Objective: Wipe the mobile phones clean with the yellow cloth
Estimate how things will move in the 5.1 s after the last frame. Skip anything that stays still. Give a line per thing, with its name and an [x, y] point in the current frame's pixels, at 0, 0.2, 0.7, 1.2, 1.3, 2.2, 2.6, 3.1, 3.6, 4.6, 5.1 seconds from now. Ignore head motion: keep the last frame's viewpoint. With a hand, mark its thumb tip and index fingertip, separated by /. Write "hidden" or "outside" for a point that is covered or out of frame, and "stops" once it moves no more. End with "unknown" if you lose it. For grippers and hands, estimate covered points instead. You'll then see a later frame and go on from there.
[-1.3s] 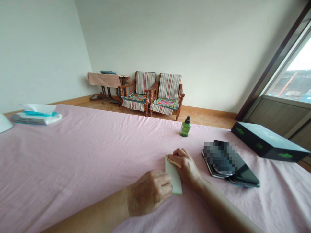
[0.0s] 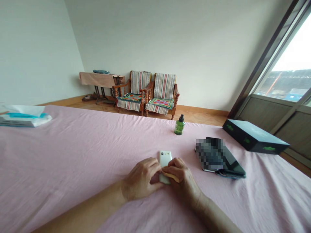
yellow cloth: [171, 175] [173, 168] [175, 160] [175, 168] [175, 167] [175, 172] [174, 174] [173, 178] [171, 159] [168, 176] [168, 188]
left hand: [162, 184]/[161, 178] [162, 183]/[163, 173] [162, 181]/[165, 173] [162, 182]/[165, 173] [162, 182]/[165, 173] [163, 182]/[163, 177] [162, 183]/[164, 176] [163, 185]/[167, 176] [163, 187]/[164, 176] [163, 186]/[165, 170] [163, 193]/[169, 163]
right hand: [166, 173]/[160, 175] [170, 167]/[162, 166] [173, 159]/[166, 156] [174, 167]/[165, 164] [174, 166]/[165, 163] [173, 170]/[165, 168] [172, 172]/[165, 170] [171, 175]/[163, 175] [170, 158]/[164, 160] [162, 175]/[157, 178] [162, 183]/[156, 190]

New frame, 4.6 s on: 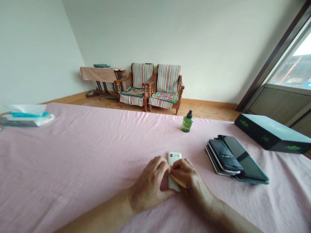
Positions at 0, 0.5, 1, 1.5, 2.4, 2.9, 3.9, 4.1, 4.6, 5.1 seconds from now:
white keypad phone: [174, 170] [176, 168] [177, 172] [176, 171] [163, 164] [173, 177] [173, 179] [173, 182] [173, 179] [174, 178]
yellow cloth: [178, 181] [179, 196] [189, 173] [192, 181] [194, 175] [195, 173] [185, 188] [178, 165] [186, 210] [201, 214]
left hand: [173, 191]/[174, 174] [173, 199]/[179, 166] [179, 198]/[180, 165] [175, 194]/[179, 168] [161, 166]/[163, 151] [173, 184]/[174, 163] [179, 209]/[175, 152] [178, 210]/[173, 149] [177, 207]/[172, 149] [172, 210]/[175, 154]
right hand: [171, 179]/[166, 182] [172, 190]/[165, 198] [185, 172]/[177, 170] [187, 180]/[180, 184] [188, 169]/[185, 177] [189, 168]/[183, 169] [179, 182]/[171, 185] [176, 163]/[168, 167] [177, 207]/[171, 215] [200, 182]/[201, 194]

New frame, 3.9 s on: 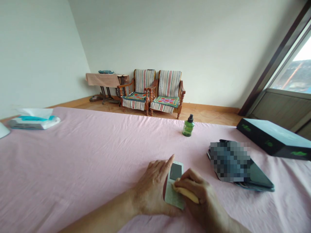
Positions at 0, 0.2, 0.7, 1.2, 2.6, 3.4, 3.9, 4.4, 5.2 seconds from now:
white keypad phone: [174, 184] [174, 187] [174, 184] [175, 182] [234, 156] [229, 154] [225, 155] [227, 156] [224, 157]
yellow cloth: [187, 193] [179, 169] [187, 216] [197, 218] stops
left hand: [180, 215]/[176, 155] [180, 216]/[174, 153] [178, 213]/[173, 153] [173, 216]/[176, 158] [246, 179]/[231, 134] [232, 148]/[213, 141] [223, 147]/[210, 144] [217, 135]/[218, 142] [222, 142]/[218, 139]
right hand: [180, 187]/[172, 189] [177, 167]/[169, 171] [178, 212]/[172, 221] [201, 187]/[203, 200] [266, 155]/[252, 155] [236, 156]/[235, 148] [236, 157]/[234, 148] [240, 185]/[242, 198] [216, 194]/[213, 184]

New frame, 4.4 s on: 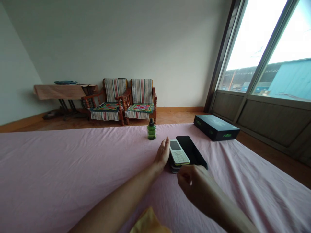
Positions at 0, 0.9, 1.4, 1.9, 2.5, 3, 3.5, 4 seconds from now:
white keypad phone: [178, 152] [176, 153] [171, 154] [165, 156] [158, 156] [154, 155] [96, 158] [77, 170]
left hand: [168, 136]/[173, 142] [175, 141]/[174, 139] unknown
right hand: [182, 176]/[182, 187] [169, 191]/[169, 182] [160, 195]/[157, 184] [171, 184]/[169, 191] [170, 176]/[171, 157] [171, 176]/[169, 160] [173, 173]/[171, 163] [174, 173]/[172, 164]

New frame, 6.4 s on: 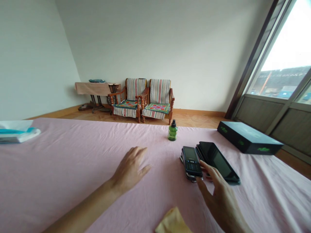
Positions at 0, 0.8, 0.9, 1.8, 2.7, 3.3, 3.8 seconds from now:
black keypad phone: [192, 161] [188, 159] [182, 159] hidden [133, 163] [133, 164] [135, 162]
left hand: [150, 165]/[150, 151] [185, 156]/[185, 160] [180, 156]/[179, 164] unknown
right hand: [200, 176]/[200, 162] [199, 181]/[195, 163] [199, 180]/[196, 164] [199, 180]/[195, 168] stops

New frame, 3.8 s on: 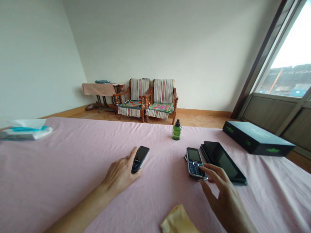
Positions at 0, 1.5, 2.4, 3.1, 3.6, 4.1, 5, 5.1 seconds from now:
blue and silver keypad phone: [195, 162] [195, 162] [187, 157] [142, 155] [143, 156] [141, 158] [143, 154] [143, 154]
left hand: [137, 168]/[137, 148] [170, 176]/[170, 163] [186, 167]/[181, 147] [140, 161]/[139, 145] [151, 153]/[144, 139] [146, 148]/[144, 144] [139, 165]/[143, 146] [140, 164]/[143, 145]
right hand: [204, 179]/[199, 168] [204, 178]/[202, 166] [205, 180]/[200, 167] [204, 181]/[198, 171] [203, 182]/[197, 173] stops

